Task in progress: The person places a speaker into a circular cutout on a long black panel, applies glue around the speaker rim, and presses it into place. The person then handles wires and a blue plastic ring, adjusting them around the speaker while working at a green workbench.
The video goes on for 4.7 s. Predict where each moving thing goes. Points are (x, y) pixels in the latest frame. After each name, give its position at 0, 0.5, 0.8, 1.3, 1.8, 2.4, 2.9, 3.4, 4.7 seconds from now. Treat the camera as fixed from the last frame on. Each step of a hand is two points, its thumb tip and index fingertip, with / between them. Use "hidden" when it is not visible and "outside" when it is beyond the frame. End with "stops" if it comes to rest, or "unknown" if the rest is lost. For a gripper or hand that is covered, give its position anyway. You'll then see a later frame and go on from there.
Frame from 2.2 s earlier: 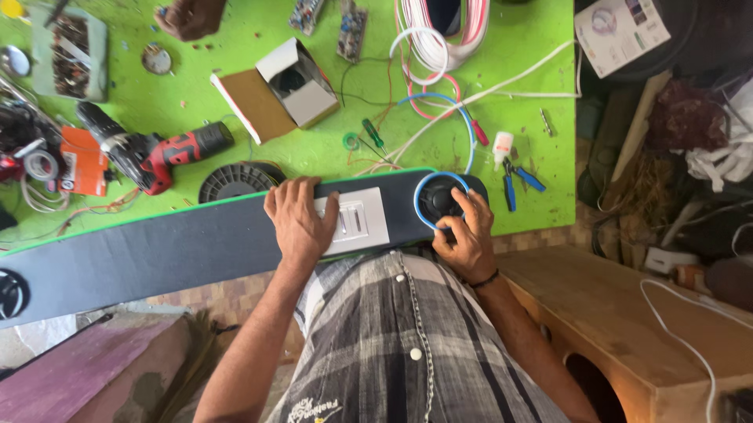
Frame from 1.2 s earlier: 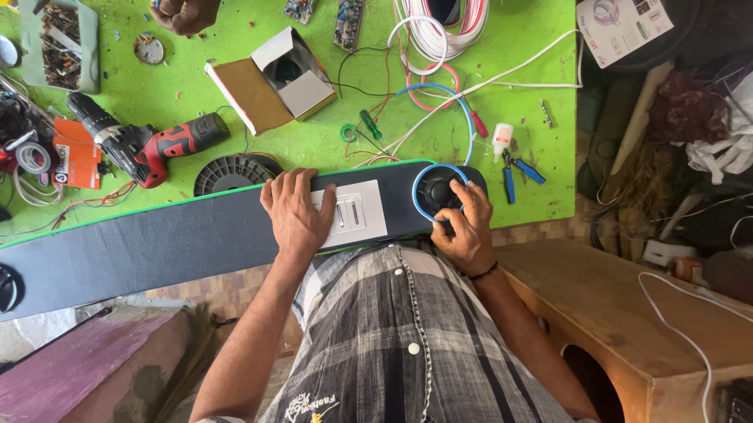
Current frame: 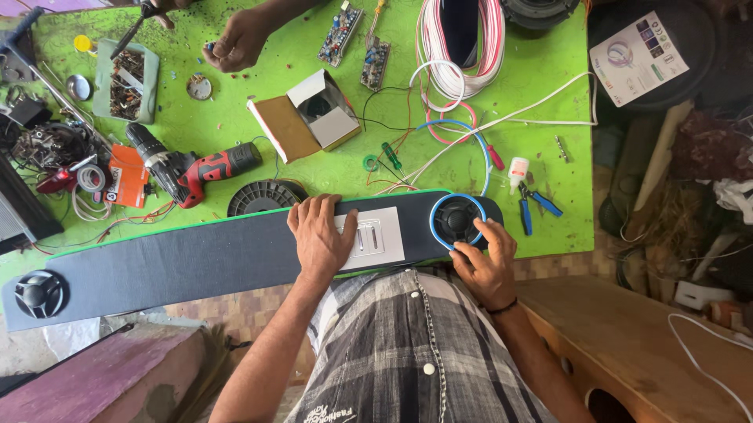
left hand: (353, 214)/(336, 199) (373, 227)/(363, 207) (432, 253)/(430, 229) (428, 253)/(435, 238) (429, 260)/(421, 249) (432, 251)/(429, 241) (435, 251)/(429, 243) (432, 253)/(425, 245) (437, 251)/(442, 242)
right hand: (453, 253)/(458, 245) (453, 253)/(455, 246) (447, 255)/(450, 248) (464, 255)/(474, 238) (465, 259)/(472, 236) (478, 247)/(483, 226) (479, 247)/(482, 227) (439, 260)/(451, 247) (516, 176)/(501, 163)

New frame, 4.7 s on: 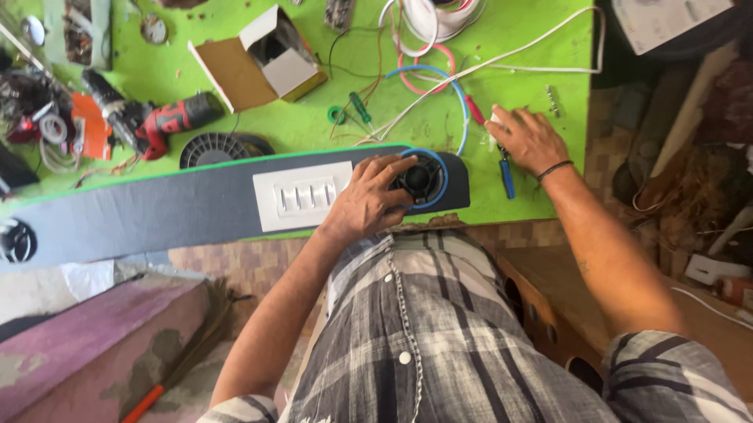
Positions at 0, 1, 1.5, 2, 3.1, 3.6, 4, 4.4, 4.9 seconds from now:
small white glue bottle: (498, 122) (423, 245) (411, 237) (409, 236) (431, 227) (424, 223) (427, 231) (420, 228) (430, 232)
blue light strip ring: (418, 177) (408, 179) stops
left hand: (399, 214)/(405, 204) (390, 211)/(395, 202) (385, 212)/(391, 200) (384, 212)/(390, 203) (392, 219)/(400, 197) (389, 218)/(397, 197) (389, 217)/(395, 201) stops
right hand: (494, 131)/(478, 116) (418, 255)/(428, 233) (405, 238)/(418, 227) (404, 236)/(417, 227) (418, 221)/(426, 216) (412, 221)/(421, 216) (419, 229)/(427, 221) (412, 223)/(420, 218) (423, 232)/(433, 223)

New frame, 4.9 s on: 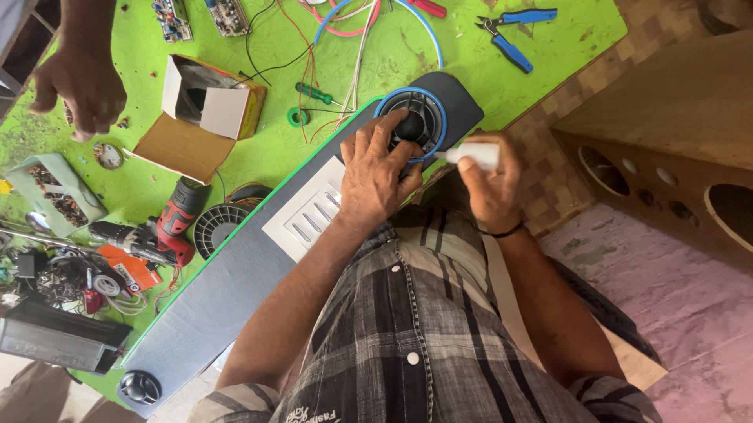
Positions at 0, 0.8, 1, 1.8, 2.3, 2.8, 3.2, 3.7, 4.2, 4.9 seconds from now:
small white glue bottle: (473, 155) (457, 170) (457, 171) (456, 175) (453, 173) (473, 163) (469, 161) (458, 147) stops
left hand: (416, 169)/(414, 155) (412, 174)/(413, 158) (412, 175)/(413, 159) (410, 176)/(411, 159) (407, 175)/(409, 160) (405, 175)/(408, 159) (413, 174)/(410, 159) (424, 170)/(415, 139) (426, 172)/(421, 139) (427, 172)/(421, 140)
right hand: (464, 161)/(470, 145) (447, 173)/(454, 157) (446, 172)/(453, 157) (440, 176)/(457, 158) (438, 173)/(449, 158) (469, 164)/(466, 154) (458, 164)/(462, 147) (441, 151)/(452, 139) stops

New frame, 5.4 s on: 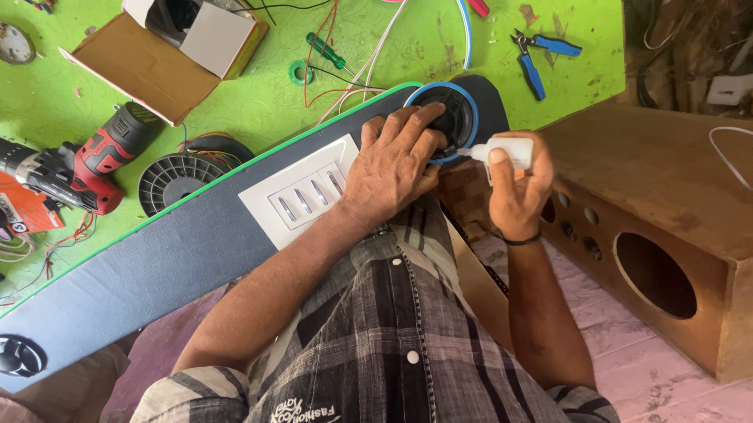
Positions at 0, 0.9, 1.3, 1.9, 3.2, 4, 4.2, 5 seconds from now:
small white glue bottle: (502, 152) (632, 33) outside outside stops
left hand: (434, 173)/(439, 140) (430, 162)/(434, 147) (428, 164)/(434, 153) (427, 163)/(434, 154) (435, 164)/(429, 157) (433, 165)/(428, 155) (433, 165)/(425, 161) (412, 193)/(423, 187)
right hand: (496, 152)/(499, 141) (632, 30)/(644, 6) outside (489, 144)/(492, 132) (451, 161)/(449, 148) (456, 157)/(448, 147) (459, 157)/(448, 148) (472, 169)/(455, 154)

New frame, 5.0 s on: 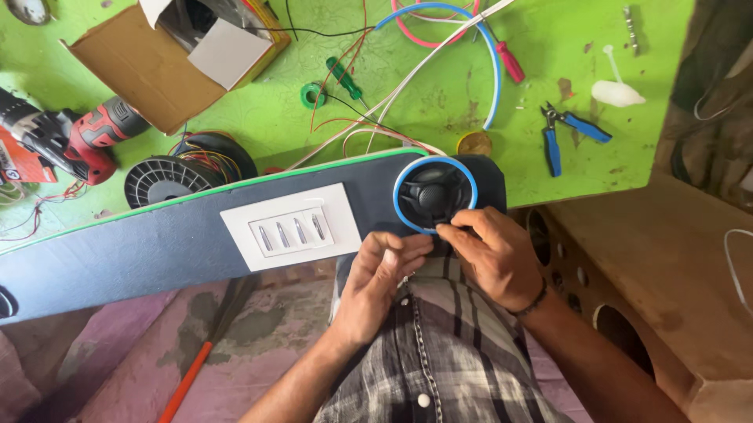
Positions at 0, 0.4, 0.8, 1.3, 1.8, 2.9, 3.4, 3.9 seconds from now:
curved blue light strip with wires: (480, 24) (480, 24) (480, 24) (480, 24) (480, 24) outside hidden hidden
left hand: (390, 253)/(403, 247) (375, 255)/(392, 250) (334, 250)/(349, 254) (262, 213)/(256, 210) (284, 195)/(248, 158) (185, 283)/(193, 277) (132, 296)/(139, 290) (83, 328)/(95, 299)
right hand: (457, 242)/(443, 226) (448, 241)/(443, 223) (424, 227)/(419, 220) (434, 216)/(439, 203) (480, 173)/(524, 135) (399, 10)/outside outside unknown

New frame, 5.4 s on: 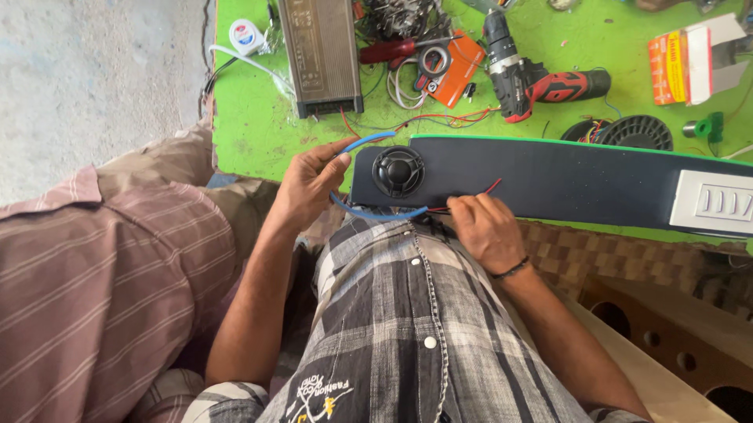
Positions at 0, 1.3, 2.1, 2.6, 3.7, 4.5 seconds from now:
curved blue light strip with wires: (333, 188) (355, 250) (353, 249) (351, 247) (351, 249) (350, 253)
left hand: (346, 156)/(358, 141) (379, 211)/(381, 178) (379, 209)/(381, 176) (375, 208)/(376, 174) (375, 209)/(377, 177) (375, 213)/(376, 181)
right hand: (452, 214)/(452, 202) (427, 196)/(425, 183) (420, 195)/(417, 181) (422, 200)/(417, 185) (413, 199)/(408, 182) (411, 199)/(406, 182)

